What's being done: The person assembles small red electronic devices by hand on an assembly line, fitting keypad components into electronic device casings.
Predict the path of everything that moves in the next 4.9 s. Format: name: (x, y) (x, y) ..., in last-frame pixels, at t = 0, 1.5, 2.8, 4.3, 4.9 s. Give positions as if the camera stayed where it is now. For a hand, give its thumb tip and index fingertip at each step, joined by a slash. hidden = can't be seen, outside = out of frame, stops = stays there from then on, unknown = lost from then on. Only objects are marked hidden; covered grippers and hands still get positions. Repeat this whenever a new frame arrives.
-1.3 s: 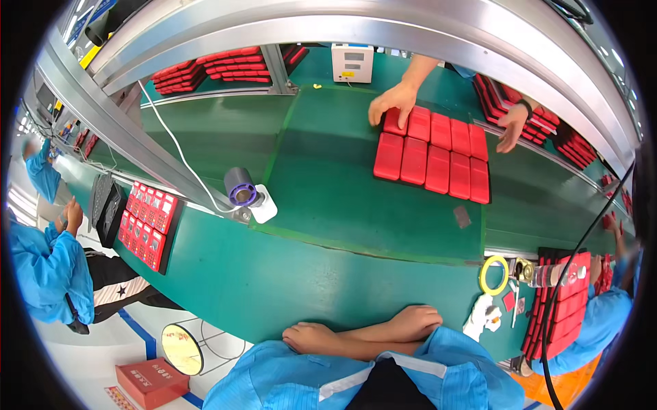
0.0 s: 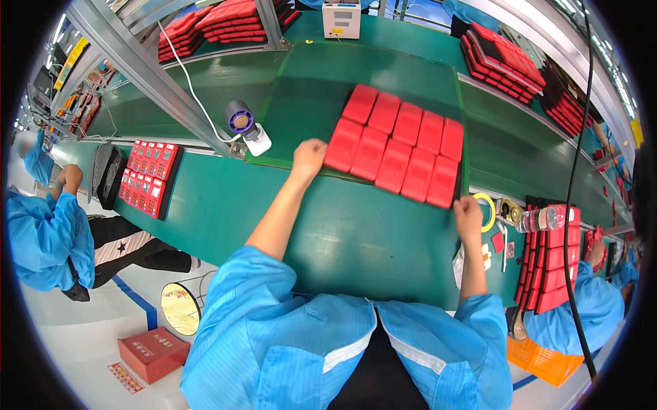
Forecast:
black foam tray: (400, 142) (368, 229) stops
red keypad terminal: (360, 105) (319, 198) (319, 198) (334, 207) (358, 240)
red keypad terminal: (384, 113) (347, 225) stops
red keypad terminal: (408, 123) (374, 205) stops
red keypad terminal: (430, 132) (398, 213) stops
red keypad terminal: (452, 139) (426, 211) stops
red keypad terminal: (343, 145) (303, 270) stops
red keypad terminal: (369, 154) (320, 290) stops
red keypad terminal: (393, 166) (358, 277) stops
red keypad terminal: (418, 175) (384, 282) stops
red keypad terminal: (442, 182) (427, 254) stops
left hand: (329, 145)/(329, 149) (379, 249)/(383, 249) (360, 248)/(363, 250) (336, 226)/(315, 195) (352, 251)/(340, 221)
right hand: (461, 201)/(465, 202) (397, 242)/(393, 216) (401, 234)/(392, 214) (386, 228)/(387, 203) (382, 219)/(381, 185)

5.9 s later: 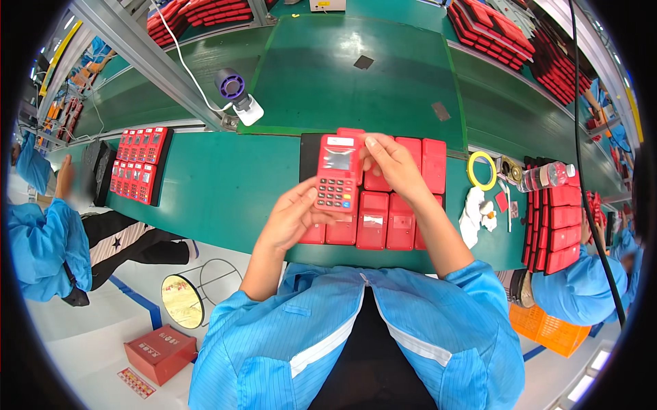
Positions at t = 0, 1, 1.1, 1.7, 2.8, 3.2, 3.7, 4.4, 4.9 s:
red keypad terminal: (338, 173) (318, 153) stops
red keypad terminal: (351, 133) (332, 156) (330, 160) (347, 180) (349, 164) (357, 166) (353, 164) (356, 174) (353, 153)
left hand: (312, 186)/(332, 176) (301, 155)/(316, 149) (304, 153)/(325, 148) (320, 158)/(375, 160) (321, 153)/(364, 147) (329, 154)/(367, 143) (328, 156)/(366, 149) (356, 206)/(344, 167) (339, 191)/(335, 169)
right hand: (373, 142)/(362, 142) (359, 192)/(346, 116) (358, 195)/(344, 118) (356, 232)/(380, 131) (353, 212)/(375, 146) (352, 208)/(368, 156) (351, 221)/(378, 156) (369, 199)/(364, 179) (395, 167)/(401, 152)

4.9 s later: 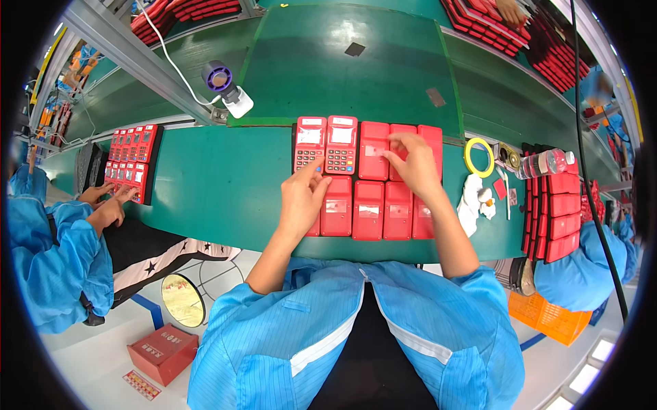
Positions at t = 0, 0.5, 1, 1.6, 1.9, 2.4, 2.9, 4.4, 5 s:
red keypad terminal: (373, 151) (376, 150) (355, 170) (362, 166) (382, 163) (382, 147) (400, 138) stops
red keypad terminal: (402, 133) (402, 133) (402, 133) (402, 133) (402, 133) (402, 133) (414, 150) (391, 169) (417, 157)
left hand: (332, 181)/(327, 158) (339, 177)/(338, 159) (327, 156)/(379, 161) (337, 160)/(369, 154) (374, 186)/(363, 149) (367, 209)/(368, 177) (361, 208)/(365, 184) (363, 168)/(381, 158) (387, 213)/(384, 174)
right hand: (389, 155)/(395, 140) (386, 177)/(378, 117) (365, 227)/(387, 124) (361, 223)/(378, 159) (377, 209)/(388, 164) (388, 173)/(388, 155) (424, 176)/(418, 128) (376, 222)/(392, 170) (420, 178)/(414, 169)

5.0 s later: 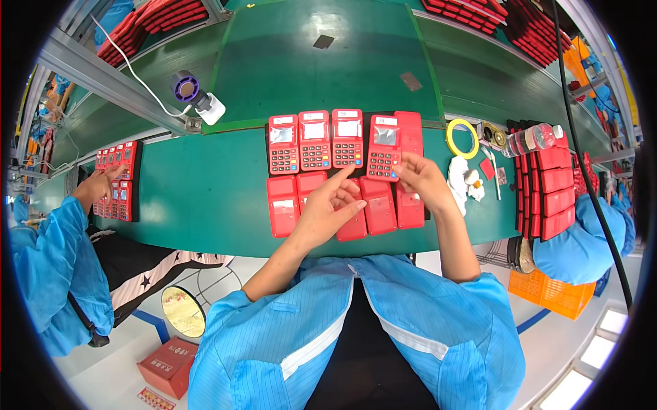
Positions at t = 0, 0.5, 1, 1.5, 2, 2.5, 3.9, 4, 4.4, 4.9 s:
red keypad terminal: (384, 148) (377, 135) stops
red keypad terminal: (410, 133) (408, 135) (418, 133) (360, 173) (353, 175) (351, 175) (403, 130) stops
red keypad terminal: (282, 206) (282, 206) (282, 206) (282, 206) (282, 206) (282, 206) (282, 206) (282, 206) (281, 212) (265, 213)
left hand: (364, 205)/(357, 166) (355, 207)/(360, 182) (355, 193)/(360, 173) (328, 166)/(375, 165) (325, 167)/(374, 163) (335, 170)/(365, 160) (316, 210)/(312, 186) (298, 214)/(286, 191) (310, 238)/(275, 205) (293, 237)/(252, 208)
right hand: (396, 167)/(390, 157) (404, 150)/(425, 119) (404, 145)/(442, 110) (369, 179)/(382, 132) (368, 211)/(381, 159) (360, 221)/(369, 174) (417, 156)/(421, 144) (415, 148)/(420, 137) (318, 189)/(307, 173) (312, 185)/(298, 174)

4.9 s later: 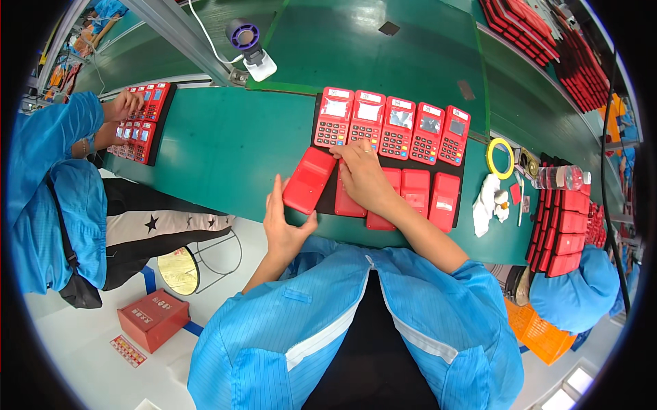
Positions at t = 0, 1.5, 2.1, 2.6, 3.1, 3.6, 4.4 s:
red keypad terminal: (309, 180) (314, 183) (323, 173) stops
red keypad terminal: (348, 197) (348, 197) (352, 187) (355, 183) (365, 176) (363, 170) (359, 183)
left hand: (318, 212)/(284, 173) (297, 205)/(309, 196) (306, 199)/(304, 182) (318, 167)/(358, 164) (325, 158)/(372, 156) (348, 169)/(358, 151) (349, 222)/(336, 170)
right hand: (350, 165)/(340, 150) (363, 187)/(367, 149) (358, 222)/(360, 157) (353, 225)/(382, 143) (373, 209)/(410, 132) (365, 213)/(373, 170) (374, 228)/(378, 193)

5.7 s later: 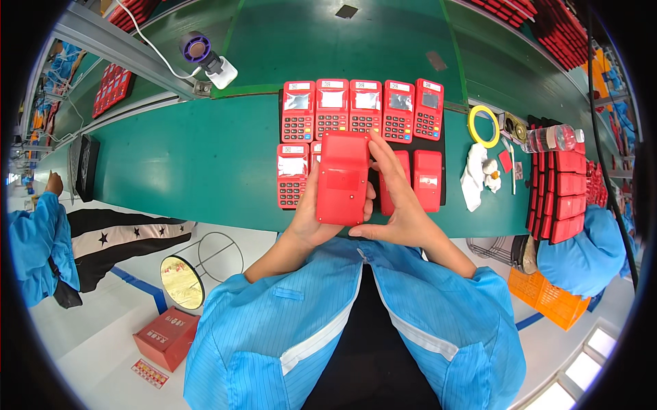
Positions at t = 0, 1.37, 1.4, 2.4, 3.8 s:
red keypad terminal: (343, 178) (359, 185) (360, 183) (361, 162) (361, 162)
left hand: (316, 159)/(367, 162) (358, 224)/(344, 165) (358, 222)/(344, 165) (356, 176)/(375, 168) (389, 222)/(382, 165)
right hand: (353, 235)/(375, 140) (378, 221)/(380, 184) (379, 219)/(381, 183) (391, 218)/(399, 150) (410, 219)/(411, 186)

